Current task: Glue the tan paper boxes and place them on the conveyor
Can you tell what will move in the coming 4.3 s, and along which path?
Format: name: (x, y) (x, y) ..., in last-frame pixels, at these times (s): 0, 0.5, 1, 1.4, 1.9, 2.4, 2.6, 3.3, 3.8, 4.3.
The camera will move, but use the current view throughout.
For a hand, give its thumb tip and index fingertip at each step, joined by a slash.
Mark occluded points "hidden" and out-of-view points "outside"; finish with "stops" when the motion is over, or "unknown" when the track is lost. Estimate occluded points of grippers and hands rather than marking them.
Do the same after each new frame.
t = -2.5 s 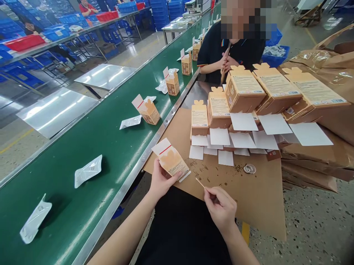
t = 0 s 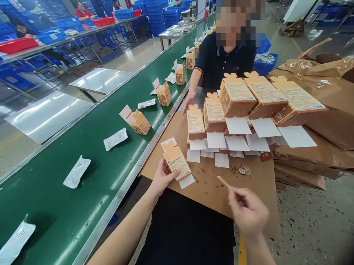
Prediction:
thin wooden glue stick: (224, 183) (191, 189) (209, 191) (209, 193) (237, 194) (261, 182) (253, 176) (190, 180) (189, 183) (207, 188)
tan paper box: (176, 160) (176, 162) (182, 173) (119, 154) (130, 135) stops
tan paper box: (195, 121) (195, 121) (195, 121) (195, 121) (195, 121) (185, 122) (175, 143) (171, 157) (173, 159) (175, 166)
left hand: (179, 170)/(173, 158) (181, 172)/(173, 159) (183, 184)/(174, 169) (135, 159)/(116, 155) (137, 152)/(124, 147) (182, 125)/(182, 124) (175, 146)/(170, 137) (179, 166)/(170, 157) (181, 170)/(171, 157) (180, 175)/(169, 162)
right hand: (229, 188)/(228, 191) (198, 191)/(194, 197) (216, 197)/(213, 202) (216, 199)/(213, 204) (241, 201)/(241, 205) (265, 191)/(263, 194) (259, 180)/(255, 183) (193, 183)/(188, 188) (197, 189)/(191, 193) (216, 196)/(212, 199)

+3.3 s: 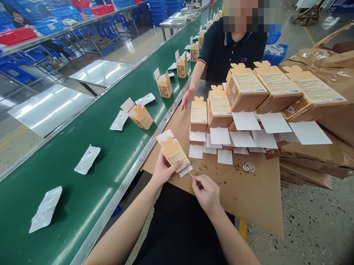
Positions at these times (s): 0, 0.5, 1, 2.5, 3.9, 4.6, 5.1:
thin wooden glue stick: (192, 176) (192, 179) (210, 185) (260, 177) (204, 189) (206, 196) (232, 191)
tan paper box: (174, 152) (175, 154) (178, 162) (144, 109) stops
tan paper box: (199, 116) (199, 116) (199, 116) hidden (180, 163) (118, 151) (126, 131)
left hand: (182, 162)/(172, 152) (183, 166)/(173, 152) (182, 170)/(171, 158) unknown
right hand: (195, 179)/(191, 184) (200, 185)/(194, 190) (219, 193)/(215, 196) (266, 184)/(262, 187) (211, 196)/(206, 200) (214, 202)/(211, 208) (238, 200)/(237, 205)

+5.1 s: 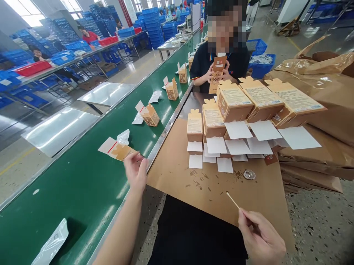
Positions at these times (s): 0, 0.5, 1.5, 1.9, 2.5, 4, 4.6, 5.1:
thin wooden glue stick: (233, 200) (258, 187) (196, 190) (197, 191) (212, 202) hidden (254, 179) (189, 188)
tan paper box: (195, 125) (189, 137) (175, 168) (175, 168) (179, 177) (162, 123) stops
tan paper box: hidden hidden hidden (196, 125) (196, 125) (180, 126) (169, 163) (168, 165)
right hand: (241, 210)/(239, 215) (265, 196)/(262, 199) (199, 194)/(195, 200) (202, 196)/(196, 201) (221, 210)/(217, 216) unknown

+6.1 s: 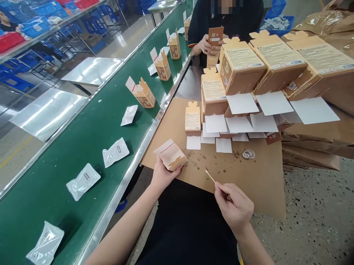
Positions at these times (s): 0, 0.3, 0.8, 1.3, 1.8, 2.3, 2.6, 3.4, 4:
thin wooden glue stick: (211, 177) (206, 179) (216, 177) (212, 176) (211, 176) (237, 181) (240, 181) (254, 158) (187, 172)
tan paper box: (173, 156) (173, 155) (169, 154) (119, 144) (116, 142) (116, 130) stops
tan paper box: hidden hidden hidden hidden (186, 113) (186, 113) (186, 113) (169, 148) (174, 150)
left hand: (182, 167)/(169, 154) (183, 166)/(168, 152) (179, 167)/(168, 153) (141, 151)/(122, 141) (135, 147)/(115, 141) (131, 140)/(128, 140) (175, 102)/(172, 110) (178, 157)/(168, 145) (182, 161)/(174, 150)
right hand: (218, 184)/(214, 189) (215, 186)/(210, 191) (222, 183)/(219, 188) (219, 183)/(217, 189) (216, 182)/(215, 188) (242, 189)/(243, 193) (246, 189)/(246, 195) (260, 160)/(257, 165) (191, 174)/(187, 182)

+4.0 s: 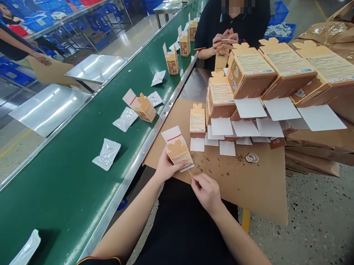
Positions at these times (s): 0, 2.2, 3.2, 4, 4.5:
thin wooden glue stick: (190, 174) (259, 178) (192, 169) (206, 186) (205, 188)
tan paper box: (178, 151) (151, 102) stops
tan paper box: hidden hidden (177, 147) (181, 156) (119, 147)
right hand: (195, 176)/(190, 184) (265, 187)/(261, 191) (196, 172)/(192, 179) (213, 192)/(208, 196) (214, 196)/(209, 201)

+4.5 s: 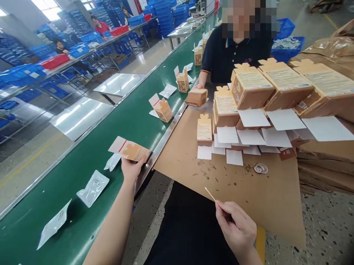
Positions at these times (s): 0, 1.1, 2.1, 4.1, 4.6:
thin wooden glue stick: (211, 195) (272, 180) (196, 179) (245, 191) (269, 175)
tan paper box: (134, 152) (179, 91) stops
tan paper box: hidden hidden (186, 153) (149, 132) (149, 132)
tan paper box: hidden hidden hidden (206, 119) (180, 141)
right hand: (220, 204)/(215, 208) (279, 189)/(273, 191) (200, 181)/(197, 189) (255, 203)/(250, 207) (274, 174)/(270, 179)

